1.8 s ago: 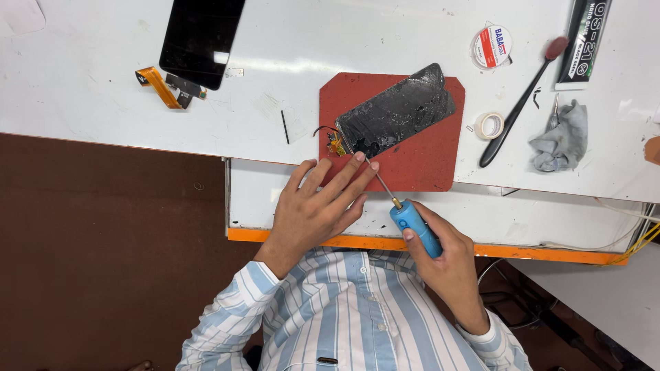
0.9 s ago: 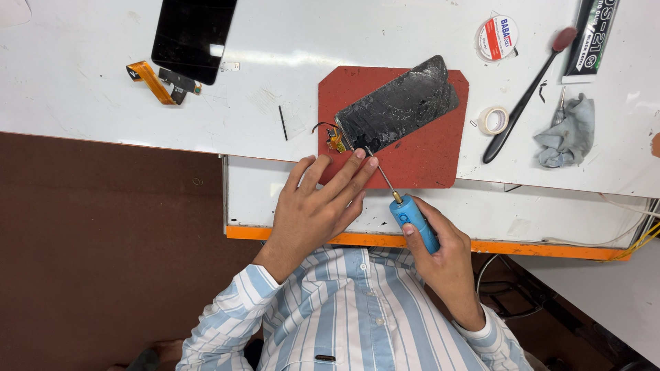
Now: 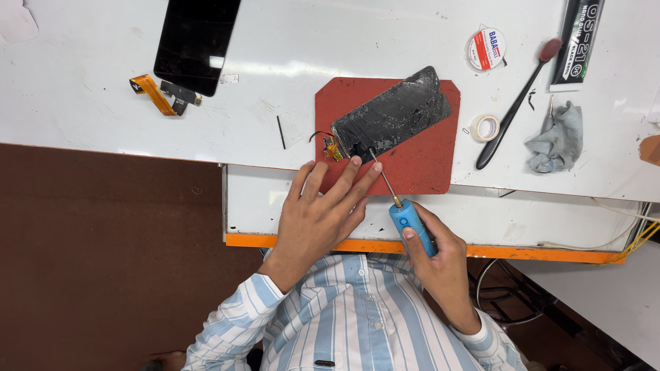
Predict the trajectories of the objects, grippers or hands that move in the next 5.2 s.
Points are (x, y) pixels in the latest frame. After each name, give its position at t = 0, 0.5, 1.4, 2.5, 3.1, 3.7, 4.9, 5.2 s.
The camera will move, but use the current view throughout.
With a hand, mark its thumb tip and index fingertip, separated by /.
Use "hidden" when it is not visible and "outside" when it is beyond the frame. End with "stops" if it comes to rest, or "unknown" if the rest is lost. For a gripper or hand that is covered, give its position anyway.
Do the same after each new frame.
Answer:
blue rotary glue remover tool: (411, 227) (415, 228) (411, 226) (438, 222) (442, 215) (430, 215) (396, 244) (396, 245)
cracked phone screen with flex cable: (391, 115) (389, 116) (387, 116) (388, 117) (387, 126) (400, 123) (390, 144) (390, 145)
red rubber work mat: (386, 136) (386, 136) (386, 136) (382, 138) (380, 143) (380, 128) (378, 123) (378, 123)
left hand: (367, 203)/(377, 171) (375, 208)/(381, 173) (369, 209)/(373, 170) (361, 204)/(372, 169) (346, 205)/(371, 187) (396, 199)/(373, 108) (349, 185)/(362, 175) (349, 187)/(367, 175)
right hand: (402, 230)/(409, 205) (405, 232)/(413, 203) (402, 230)/(410, 203) (426, 227)/(439, 197) (432, 217)/(443, 189) (431, 213)/(425, 187) (400, 237)/(390, 219) (398, 237)/(387, 220)

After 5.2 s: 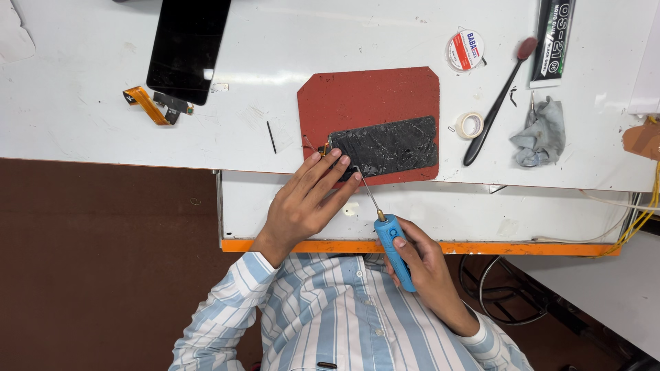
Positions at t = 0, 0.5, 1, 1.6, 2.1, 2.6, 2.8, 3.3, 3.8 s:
blue rotary glue remover tool: (394, 246) (396, 244) (397, 243) (403, 240) (405, 238) (407, 238) (408, 238) (412, 234) (440, 216)
cracked phone screen with flex cable: (383, 147) (383, 146) (384, 145) (387, 140) (386, 138) (385, 138) (386, 138) (384, 137) (384, 132)
left hand: (344, 191)/(361, 178) (346, 192)/(364, 177) (350, 192)/(373, 180) (355, 190)/(384, 180) (350, 188)/(386, 180) (346, 193)/(383, 181) (346, 192)/(382, 181) (345, 193)/(381, 173) (343, 187)/(376, 165)
right hand: (395, 239)/(384, 223) (397, 234)/(386, 220) (402, 235)/(387, 218) (407, 231)/(393, 213) (409, 229)/(395, 214) (412, 228)/(394, 214) (413, 228)/(395, 213) (420, 223)/(399, 209) (448, 223)/(444, 187)

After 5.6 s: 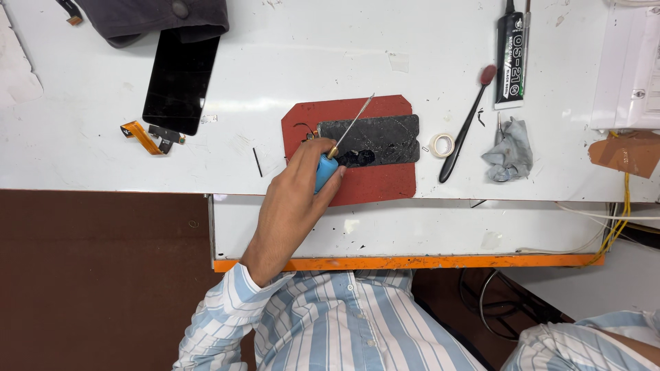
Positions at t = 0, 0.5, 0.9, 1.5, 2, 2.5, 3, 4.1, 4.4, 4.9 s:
blue rotary glue remover tool: (323, 173) (318, 171) (318, 170) (310, 198) (412, 212) (403, 178) (393, 204) (363, 239) (375, 236) (366, 250)
left hand: (343, 171)/(333, 147) (338, 168)/(328, 147) (339, 169)/(329, 149) (314, 171)/(324, 162) (334, 171)/(343, 145) (332, 154)/(329, 152) (366, 168)/(369, 156) (224, 103)/(230, 78) (319, 156)/(325, 147) (333, 204)/(334, 206)

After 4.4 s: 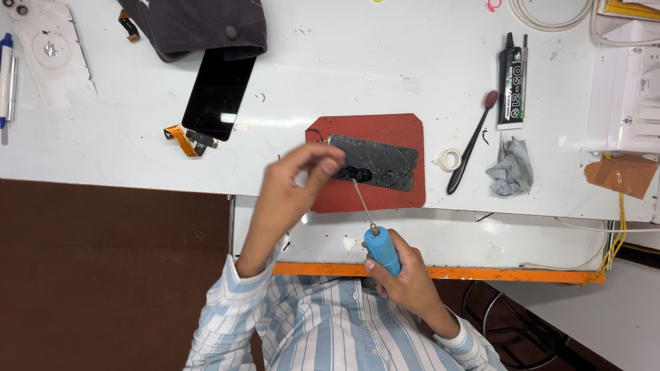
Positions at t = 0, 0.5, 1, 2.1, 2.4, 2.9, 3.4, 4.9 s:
blue rotary glue remover tool: (382, 250) (373, 263) (380, 271) (392, 252) (388, 252) stops
left hand: (332, 169)/(338, 161) (344, 214)/(345, 217) (220, 141)/(227, 159) (344, 207)/(346, 185) (343, 212)/(346, 191) (342, 213)/(348, 191) (343, 215)/(352, 193) (352, 221)/(353, 190)
right hand: (365, 261)/(367, 249) (360, 280)/(359, 263) (362, 283)/(368, 270) (380, 249)/(379, 233) (376, 248)/(374, 232) stops

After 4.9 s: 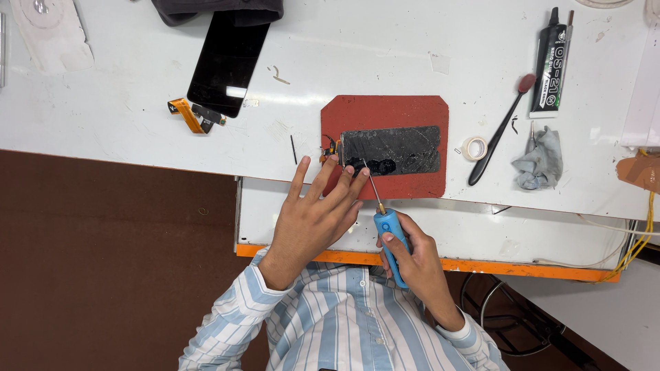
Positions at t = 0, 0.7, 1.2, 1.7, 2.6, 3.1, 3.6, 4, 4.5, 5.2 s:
blue rotary glue remover tool: (392, 241) (400, 238) (401, 239) (402, 240) (405, 241) (406, 240) (407, 240) (407, 240) (435, 231) (406, 229)
left hand: (361, 206)/(364, 174) (371, 207)/(377, 171) (380, 210)/(391, 172) (377, 210)/(386, 173) (379, 209)/(383, 171) (380, 211)/(390, 173) (380, 217)/(401, 183) (380, 216)/(400, 182) (377, 211)/(393, 175) (371, 209)/(382, 172)
right hand: (385, 233)/(380, 217) (393, 228)/(385, 214) (396, 228)/(388, 213) (398, 228)/(389, 215) (400, 230)/(394, 215) (402, 230)/(394, 215) (403, 231)/(397, 215) (402, 231)/(395, 217) (427, 224)/(432, 199) (398, 223)/(411, 205)

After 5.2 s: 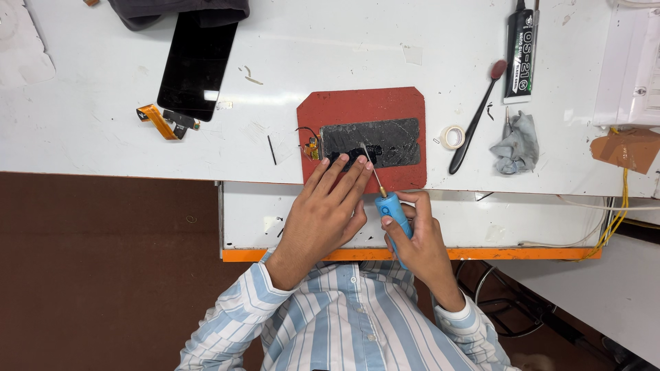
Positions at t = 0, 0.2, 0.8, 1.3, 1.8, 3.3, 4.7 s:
blue rotary glue remover tool: (394, 222) (403, 221) (398, 230) (383, 254) (382, 260) (374, 246) (373, 254)
left hand: (359, 204)/(366, 166) (362, 196)/(365, 163) (377, 177)/(381, 170) (364, 200)/(367, 208) (340, 190)/(337, 198) (344, 205)/(346, 179) (339, 212)/(347, 183)
right hand: (386, 216)/(398, 198) (394, 216)/(405, 195) (392, 233)/(401, 204) (389, 262)/(383, 225) (385, 271)/(382, 234) (368, 236)/(371, 219) (370, 240)/(368, 228)

